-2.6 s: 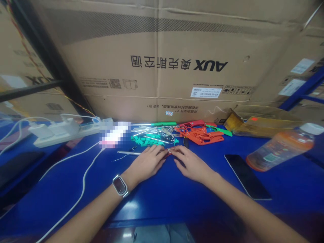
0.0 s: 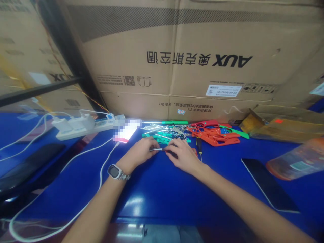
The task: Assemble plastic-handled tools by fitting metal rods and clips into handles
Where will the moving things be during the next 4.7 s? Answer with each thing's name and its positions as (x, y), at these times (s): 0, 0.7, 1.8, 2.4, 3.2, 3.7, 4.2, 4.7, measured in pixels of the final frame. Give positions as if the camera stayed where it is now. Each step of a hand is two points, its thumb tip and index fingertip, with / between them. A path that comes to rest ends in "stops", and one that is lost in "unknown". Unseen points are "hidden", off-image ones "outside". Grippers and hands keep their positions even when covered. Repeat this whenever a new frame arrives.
orange handle base shell: (173, 153) (173, 153) (181, 151) (181, 151) (181, 151) (174, 154) (173, 152) (177, 152)
orange handle cover shell: hidden hidden hidden (200, 130) (177, 141) (174, 151) (173, 150) (177, 149)
silver metal tube: (150, 150) (142, 150) (144, 150) (144, 150) (144, 150) (146, 149) (143, 148) (143, 150)
left hand: (157, 150)/(159, 151) (159, 148)/(163, 149) (168, 147)/(169, 145) (183, 139)/(182, 141) (169, 133)/(163, 140) (164, 141)/(163, 146) (166, 153)/(168, 150) (172, 157)/(169, 149)
right hand: (167, 153)/(164, 151) (167, 155)/(161, 152) (184, 144)/(181, 142) (197, 132)/(196, 130) (176, 148)/(171, 138) (174, 158)/(171, 150) (176, 157)/(171, 148) (183, 152)/(179, 148)

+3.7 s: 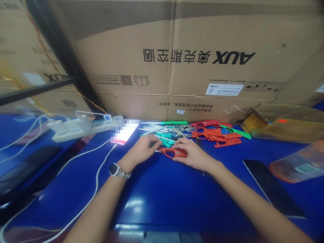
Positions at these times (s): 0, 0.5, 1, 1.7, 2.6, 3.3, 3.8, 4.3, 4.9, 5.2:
left hand: (163, 142)/(162, 147) (165, 154)/(167, 151) (171, 159)/(168, 151) (174, 158)/(170, 152) (171, 157)/(169, 150) (170, 156)/(168, 150) (169, 157)/(166, 152) (170, 156)/(168, 153) (172, 158)/(173, 148) (172, 159)/(171, 150)
right hand: (173, 159)/(170, 151) (175, 158)/(170, 149) (182, 154)/(178, 149) (184, 154)/(179, 150) (181, 153)/(178, 148) (181, 152)/(176, 147) (181, 155)/(178, 150) (178, 153)/(178, 155) (181, 156)/(176, 151) (182, 156)/(177, 152)

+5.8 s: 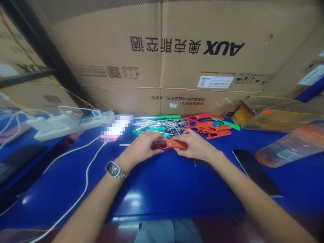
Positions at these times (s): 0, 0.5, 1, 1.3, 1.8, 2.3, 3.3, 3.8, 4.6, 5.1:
orange handle base shell: (170, 146) (169, 147) (169, 147) (169, 147) (169, 145) (169, 135) (162, 134) (162, 136) (152, 141) (159, 133)
orange handle cover shell: (170, 144) (169, 145) (169, 145) (168, 145) (169, 143) (170, 133) (163, 133) (163, 135) (152, 140) (159, 131)
silver metal tube: (132, 144) (132, 144) (130, 148) (130, 147) (136, 140) (145, 112) (147, 105) (150, 104) (163, 97) (177, 107)
left hand: (164, 150)/(164, 140) (164, 150)/(163, 145) (165, 151)/(162, 146) (166, 152)/(163, 146) (164, 149)/(165, 143) (154, 126)/(144, 115) (164, 126)/(164, 123) (163, 124)/(165, 126) (164, 124)/(163, 126) (168, 131)/(168, 131)
right hand: (176, 149)/(172, 145) (174, 150)/(168, 146) (172, 150)/(168, 144) (171, 150)/(170, 144) (168, 148)/(171, 148) (171, 141)/(174, 139) (161, 144)/(158, 129) (161, 146)/(159, 132) (168, 120)/(172, 129) (167, 116)/(167, 121)

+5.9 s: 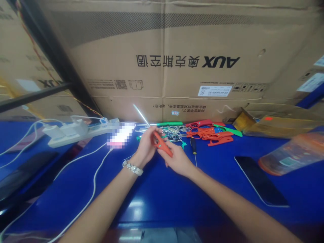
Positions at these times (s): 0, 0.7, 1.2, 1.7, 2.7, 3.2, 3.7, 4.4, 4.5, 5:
orange handle base shell: (163, 144) (161, 144) (163, 151) (166, 149) (170, 147) (169, 150) (168, 151) (174, 152) stops
orange handle cover shell: (164, 143) (162, 143) (164, 150) (167, 149) (171, 146) (169, 148) (168, 149) (178, 139) (179, 137) (182, 134)
silver metal tube: (142, 115) (145, 113) (146, 114) (144, 115) (145, 132) (143, 140) (143, 145) (141, 145) (142, 144) (140, 142)
left hand: (159, 123)/(157, 131) (156, 118)/(159, 133) (157, 119)/(159, 132) (160, 119)/(157, 129) (169, 146)/(169, 143) (163, 149)/(165, 146) (162, 149)/(164, 149) (160, 153)/(159, 148) (159, 153)/(159, 149) (165, 141)/(165, 142)
right hand: (158, 150)/(160, 151) (158, 152)/(160, 155) (162, 142)/(165, 157) (164, 142)/(169, 160) (167, 154)/(168, 146) (166, 153)/(163, 147) (164, 155)/(164, 150) (172, 134)/(174, 133) (174, 131)/(175, 131) (176, 133)/(175, 132)

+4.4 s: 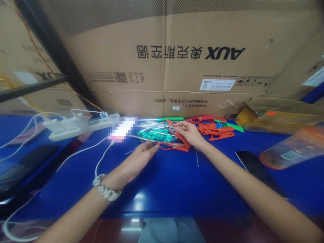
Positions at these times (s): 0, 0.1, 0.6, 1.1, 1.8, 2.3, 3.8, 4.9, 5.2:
orange handle cover shell: (179, 134) (180, 132) (184, 128) (178, 130) (188, 131) stops
green plastic trigger clip: hidden hidden hidden hidden (163, 140) (165, 143) (166, 143) (169, 143) (169, 143)
left hand: (161, 146)/(160, 142) (160, 147)/(160, 143) (165, 135)/(166, 136) (163, 136)/(167, 131) (165, 136)/(164, 136) (164, 142)/(164, 144) (160, 140)/(162, 143) (167, 146)/(168, 144) (167, 146)/(169, 143)
right hand: (173, 128)/(175, 128) (174, 125)/(176, 125) (176, 128)/(175, 127) (172, 134)/(173, 137) (172, 147)/(172, 147) stops

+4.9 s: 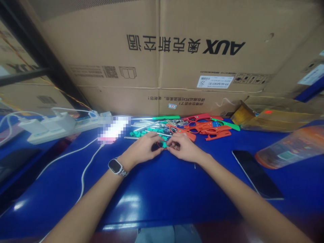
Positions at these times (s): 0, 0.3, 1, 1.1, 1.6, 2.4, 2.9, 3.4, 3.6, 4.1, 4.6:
left hand: (162, 148)/(163, 145) (162, 147)/(164, 144) (163, 147)/(164, 145) (162, 147)/(164, 146) (161, 146)/(165, 149) (157, 142)/(160, 140) (157, 146)/(159, 144) (162, 150)/(161, 146) (162, 149)/(162, 146) (164, 149)/(165, 146) (158, 146)/(165, 146)
right hand: (168, 148)/(168, 148) (168, 147)/(168, 148) (166, 146)/(165, 148) (167, 146)/(165, 147) (167, 146)/(165, 148) (167, 144)/(166, 146) (165, 149)/(163, 149) (166, 149)/(162, 149) (172, 149)/(165, 146) (174, 151)/(170, 150) (175, 152)/(170, 150)

